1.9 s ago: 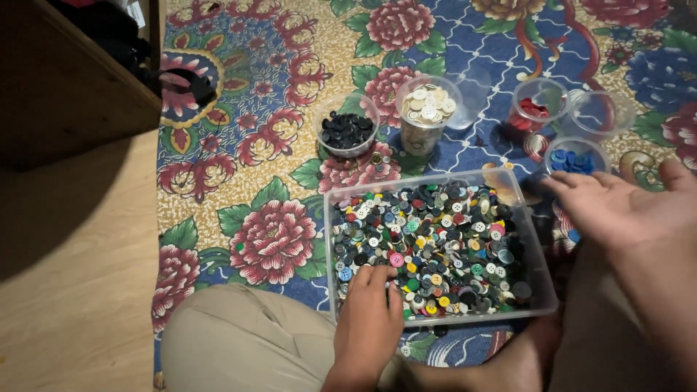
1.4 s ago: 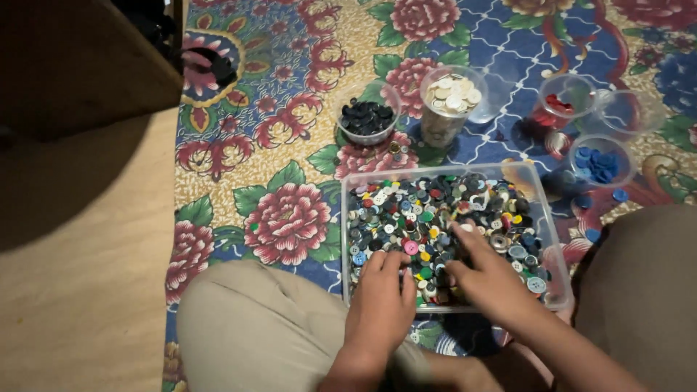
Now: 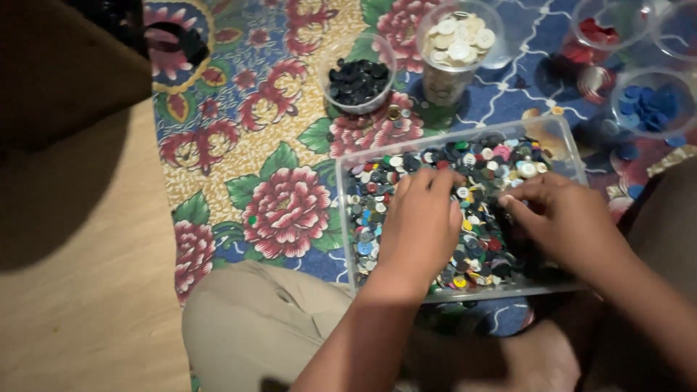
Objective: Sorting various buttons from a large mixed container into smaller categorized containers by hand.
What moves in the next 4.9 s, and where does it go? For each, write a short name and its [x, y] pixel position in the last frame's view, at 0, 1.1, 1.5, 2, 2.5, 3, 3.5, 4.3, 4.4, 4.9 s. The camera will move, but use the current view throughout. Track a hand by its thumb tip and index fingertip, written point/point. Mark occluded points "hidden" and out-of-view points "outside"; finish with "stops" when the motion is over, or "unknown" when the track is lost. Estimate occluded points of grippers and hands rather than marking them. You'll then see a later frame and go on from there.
white button: hidden [481, 119] [467, 42] hidden hidden hidden hidden hidden hidden hidden
left hand: [452, 207]/[457, 180] [474, 130]/[480, 131] [468, 54]/[456, 48] [440, 247]/[414, 206] [424, 261]/[407, 225] [422, 257]/[399, 223] [432, 247]/[410, 221] [447, 221]/[408, 218] [481, 218]/[434, 199] [428, 232]/[368, 246]
right hand: [510, 207]/[511, 201] [511, 126]/[495, 129] [509, 37]/[515, 14] [457, 246]/[460, 196] [464, 286]/[424, 248] [446, 300]/[420, 273] [463, 278]/[452, 258] [486, 288]/[471, 266] [495, 294]/[482, 265] [471, 290]/[453, 274]

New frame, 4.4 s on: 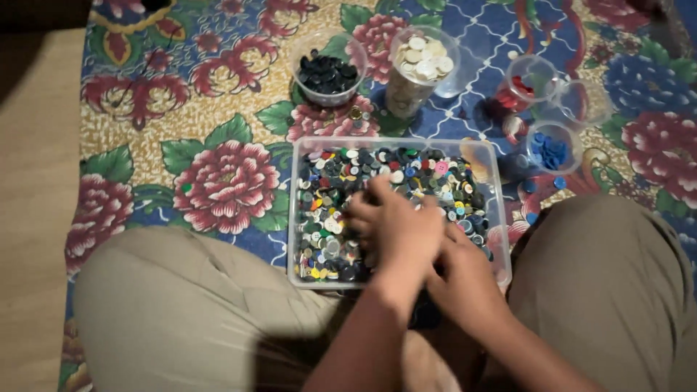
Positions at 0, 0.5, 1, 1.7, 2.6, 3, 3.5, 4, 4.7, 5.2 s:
small bunch of red buttons: hidden hidden hidden hidden hidden hidden [430, 205] [442, 215] [420, 229] hidden
left hand: [427, 203]/[389, 182] [379, 211]/[317, 218] [424, 190]/[368, 186] [329, 216]/[338, 205] [326, 202]/[326, 201] [316, 198]/[320, 196] [359, 202]/[365, 201] [386, 205]/[390, 200] [404, 231]/[411, 230] [348, 216]/[345, 202]
right hand: [427, 270]/[420, 245] [411, 261]/[398, 247] [431, 252]/[422, 240] [414, 280]/[370, 245] [377, 235]/[372, 214] [355, 230]/[350, 225] [424, 208]/[411, 206] [451, 210]/[424, 202] [424, 224]/[407, 232] [419, 216]/[414, 214]

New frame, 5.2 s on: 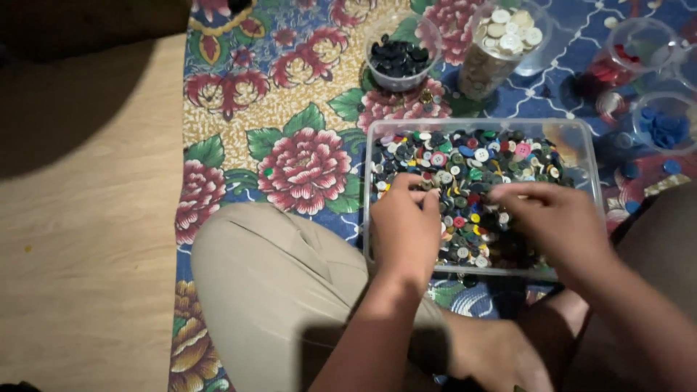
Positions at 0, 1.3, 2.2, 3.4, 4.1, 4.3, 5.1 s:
small bunch of red buttons: hidden [590, 196] [620, 90] hidden hidden hidden hidden
small clear plastic bag: hidden hidden hidden hidden hidden [473, 172] [491, 184]
left hand: [428, 197]/[424, 184] [449, 232]/[460, 208] [437, 226]/[445, 213] [437, 232]/[439, 214] [437, 222]/[441, 201] [445, 186]/[452, 164] [434, 236]/[448, 215]
right hand: [503, 199]/[498, 198] [601, 186]/[597, 199] [674, 63]/[634, 62] [487, 217]/[484, 186] [552, 192]/[531, 162] [510, 197]/[486, 164] [515, 202]/[492, 172]

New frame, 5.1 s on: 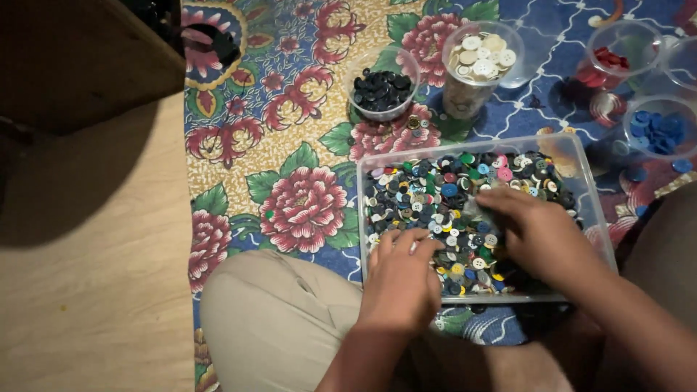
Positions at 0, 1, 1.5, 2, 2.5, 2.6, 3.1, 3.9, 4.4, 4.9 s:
small clear plastic bag: [479, 213] [493, 211] [493, 211] [493, 211] [488, 212] [491, 215] [472, 219] [489, 217] [483, 216] [407, 206]
left hand: [424, 277]/[438, 251] [465, 219]/[477, 181] [482, 187]/[472, 179] [464, 177]/[464, 173] [467, 200]/[472, 198] [477, 203]/[482, 203] [445, 205]/[433, 190] [481, 232]/[466, 231] [464, 232]/[458, 222] [408, 232]/[392, 200]
right hand: [508, 228]/[480, 199] [506, 212]/[504, 194] [527, 210]/[530, 208] [532, 201]/[529, 194] [568, 181]/[540, 185] [560, 188]/[533, 193] [519, 204]/[513, 198] [500, 233]/[505, 227] [514, 211]/[503, 212] [590, 227]/[575, 241]

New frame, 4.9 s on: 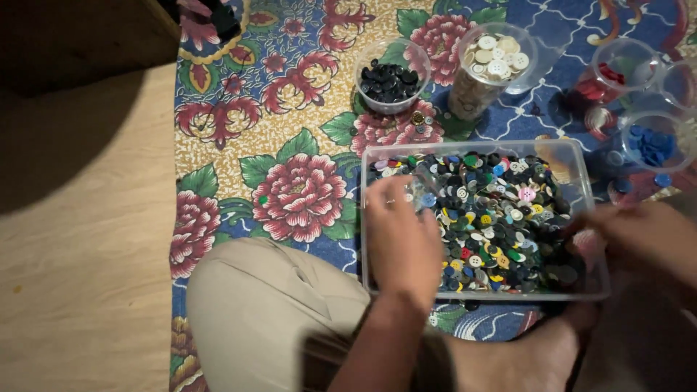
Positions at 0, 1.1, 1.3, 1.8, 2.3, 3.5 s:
small clear plastic bag: [420, 191] [397, 190] stops
left hand: [422, 216]/[409, 182] [430, 271]/[442, 233] [430, 271]/[445, 238] [428, 264]/[444, 233] [505, 272]/[497, 208] [444, 227]/[446, 217]
right hand: [586, 227]/[570, 240] [574, 249]/[577, 262] [564, 259]/[571, 254] [595, 221]/[575, 222] [663, 129]/[613, 109] [543, 223]/[520, 194]

